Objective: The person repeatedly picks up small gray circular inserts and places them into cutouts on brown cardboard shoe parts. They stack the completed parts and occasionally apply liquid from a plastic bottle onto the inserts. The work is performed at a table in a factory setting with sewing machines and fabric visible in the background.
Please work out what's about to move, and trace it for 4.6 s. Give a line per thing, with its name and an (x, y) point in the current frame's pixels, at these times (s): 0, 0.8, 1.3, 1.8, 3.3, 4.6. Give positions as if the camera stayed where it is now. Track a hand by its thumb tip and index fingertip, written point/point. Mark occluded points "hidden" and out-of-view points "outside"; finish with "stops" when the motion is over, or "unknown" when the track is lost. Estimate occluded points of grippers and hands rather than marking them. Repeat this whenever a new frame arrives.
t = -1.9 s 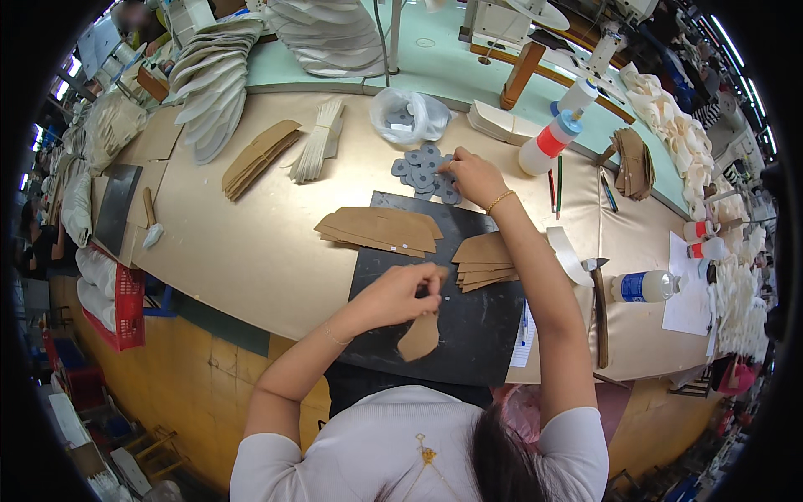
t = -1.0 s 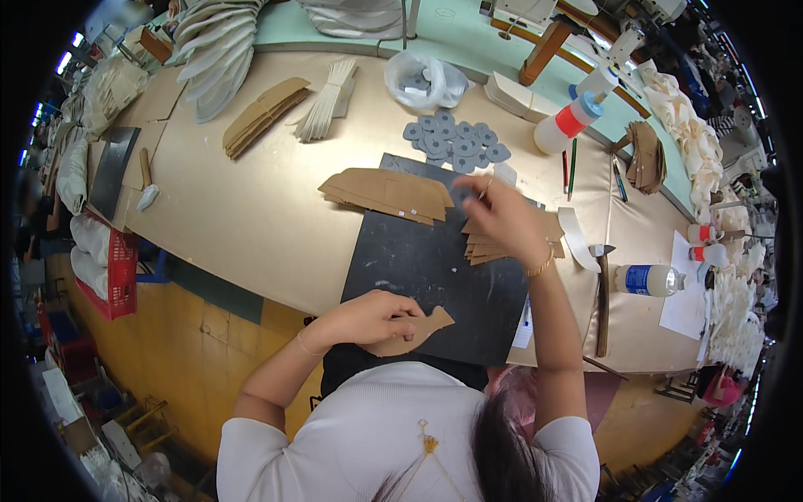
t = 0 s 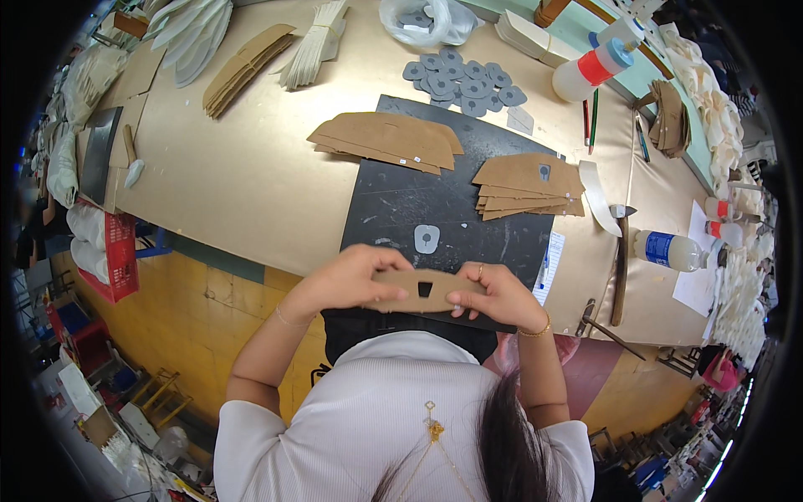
brown cardboard shoe part: (424, 290) (426, 242) (426, 242) (426, 242) (426, 239) (535, 185)
left hand: (406, 292)/(412, 272) (404, 242)/(396, 229) (404, 241)/(396, 228) (406, 241)/(396, 229) (389, 245)/(417, 238) (377, 140)/(385, 132)
right hand: (447, 296)/(450, 294) (451, 248)/(459, 245) (450, 247)/(458, 244) (450, 247)/(459, 246) (449, 252)/(452, 223) (516, 113)/(514, 103)

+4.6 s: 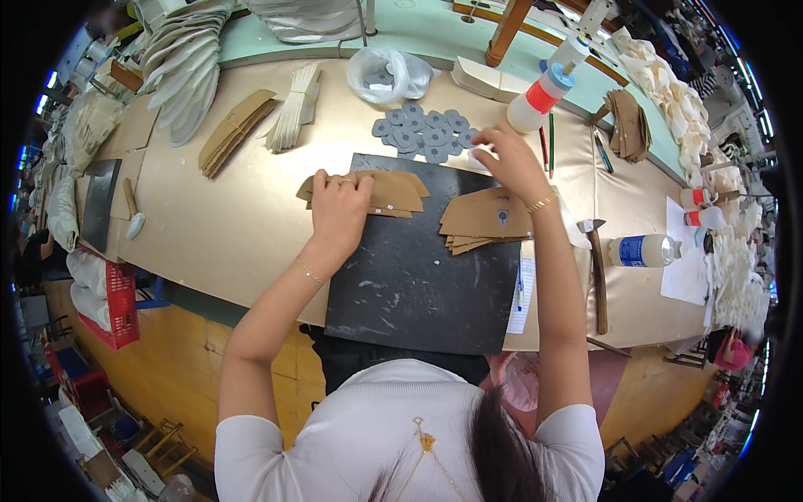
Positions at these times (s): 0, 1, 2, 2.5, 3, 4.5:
brown cardboard shoe part: (369, 190) (445, 316) (414, 288) stops
small gray insert: (470, 139) (423, 185) (408, 278) stops
left hand: (355, 194)/(361, 186) (449, 316)/(440, 303) (393, 294)/(384, 275) (396, 291)/(388, 285) (397, 291)/(387, 285) (396, 304)/(411, 293)
right hand: (476, 153)/(474, 144) (428, 184)/(424, 177) (431, 291)/(441, 287) (428, 286)/(438, 275) (429, 286)/(439, 274) (433, 289)/(412, 268)

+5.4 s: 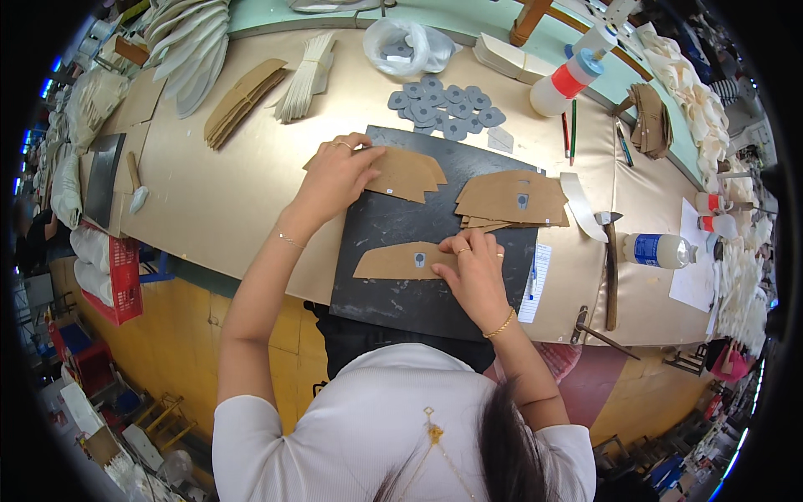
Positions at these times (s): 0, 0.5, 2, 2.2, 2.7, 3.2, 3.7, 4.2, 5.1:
brown cardboard shoe part: (415, 261) (414, 259) (521, 197) stops
brown cardboard shoe part: (379, 171) (392, 169) (377, 207) (376, 209) (358, 230) (334, 328) (394, 323) (405, 253) (400, 247)
brown cardboard shoe part: hidden hidden (398, 168) (398, 168) (373, 177) (381, 171) stops
small gray insert: (419, 260) (421, 258) hidden hidden (530, 196) stops
small gray insert: hidden hidden (458, 94) (459, 99) (399, 159) (401, 238) (405, 250) stops
left hand: (372, 170)/(378, 153) (375, 172)/(374, 161) (384, 221)/(383, 217) (382, 229)/(379, 222) (365, 234)/(358, 227) (349, 309)/(339, 308) (408, 318)/(404, 309) (383, 265)/(374, 246) (383, 258)/(373, 246)
right hand: (439, 267)/(445, 245) (434, 266)/(435, 249) (460, 100)/(455, 87) (462, 100)/(462, 93) (398, 161)/(401, 159) (406, 240)/(397, 224) (416, 321)/(407, 294) (438, 254)/(443, 248) (433, 252)/(442, 239)

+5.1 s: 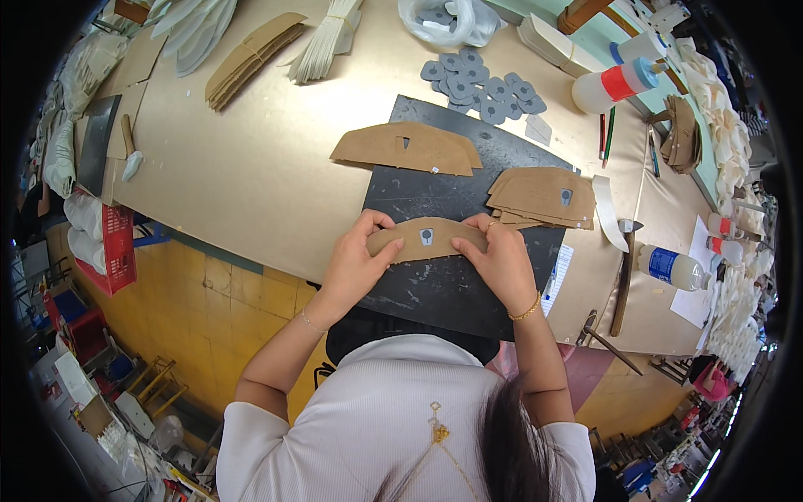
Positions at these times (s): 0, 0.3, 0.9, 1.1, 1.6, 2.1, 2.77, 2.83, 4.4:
brown cardboard shoe part: (427, 238) (426, 238) (427, 237) (427, 237) (426, 236) (424, 237) (417, 243) (417, 246) (542, 197)
brown cardboard shoe part: (404, 147) (404, 147) (404, 147) (404, 147) (404, 147) (404, 147) (404, 147) (404, 147) (415, 205)
small gray insert: (427, 237) (427, 237) (427, 237) (427, 237) (427, 237) (427, 237) (427, 245) (427, 246) (549, 204)
left hand: (401, 242)/(390, 228) (401, 241)/(390, 229) (400, 240)/(390, 230) (399, 239)/(389, 229) (403, 252)/(415, 238) (407, 261)/(430, 248) (388, 146)/(384, 127) (388, 146)/(384, 127) (426, 173)/(427, 184)
right hand: (455, 241)/(465, 227) (456, 241)/(466, 231) (456, 239)/(467, 229) (455, 240)/(466, 226) (453, 247)/(442, 220) (445, 251)/(430, 228) (448, 244)/(442, 227) (446, 245)/(441, 234) (438, 199)/(441, 186)

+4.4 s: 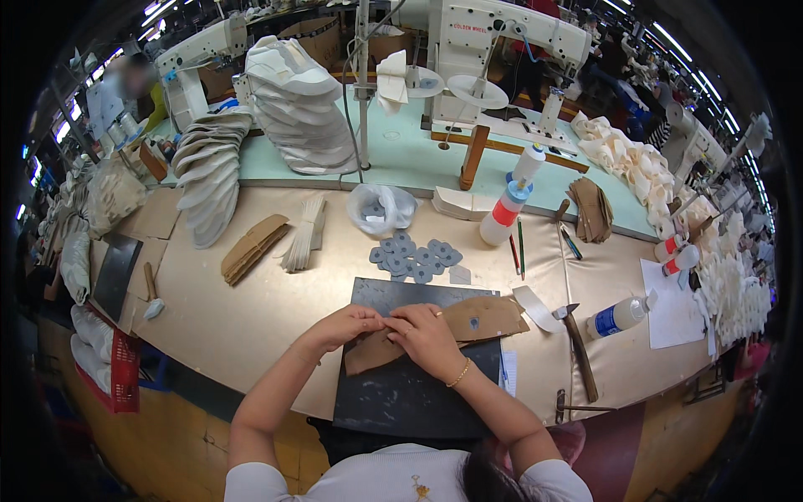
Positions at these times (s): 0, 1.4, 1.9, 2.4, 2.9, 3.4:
brown cardboard shoe part: (380, 348) (400, 376) (397, 379) (383, 421) (417, 406) (415, 407)
small gray insert: hidden (376, 253) (372, 247) (396, 367) (407, 371) (407, 371)
left hand: (383, 323)/(386, 331) (373, 274)/(370, 262) (371, 254)/(368, 244) (396, 366)/(403, 357) (415, 408)/(409, 397) (401, 408)/(393, 406)
right hand: (392, 338)/(392, 328) (405, 375)/(405, 363) (406, 378)/(405, 360) (400, 435)/(390, 428) (425, 404)/(422, 398) (428, 396)/(428, 390)

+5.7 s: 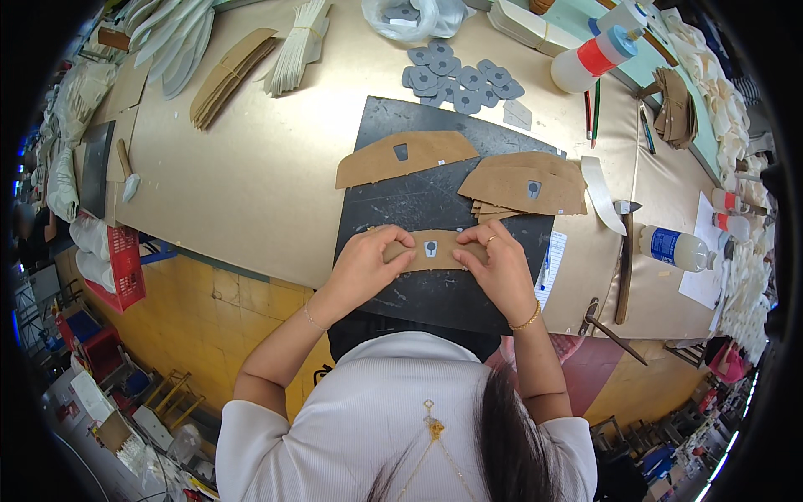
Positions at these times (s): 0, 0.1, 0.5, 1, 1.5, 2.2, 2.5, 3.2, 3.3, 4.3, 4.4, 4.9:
brown cardboard shoe part: (430, 250) (430, 250) (431, 249) (431, 249) (433, 248) (430, 246) (430, 244) (421, 239) (417, 240) (527, 187) stops
brown cardboard shoe part: (403, 153) (403, 153) (403, 153) (403, 153) (403, 153) (403, 153) (403, 153) (342, 153) (317, 163) (414, 265) (415, 267) (420, 277)
small gray insert: (430, 248) (430, 248) (430, 248) (430, 248) (430, 248) (430, 248) (430, 248) (427, 239) (419, 238) (533, 187) stops
small gray insert: hidden hidden hidden hidden hidden hidden hidden (521, 92) (521, 92) (493, 71) (494, 71) (422, 211)
left hand: (414, 254)/(406, 246) (414, 256)/(407, 247) (412, 253)/(406, 244) (408, 256)/(410, 245) (412, 273)/(424, 251) (410, 275)/(436, 258) (383, 231)/(397, 205) (308, 165)/(302, 163) (292, 167)/(285, 175) (391, 259)/(386, 246) (395, 260)/(389, 247) (398, 288)/(401, 279)

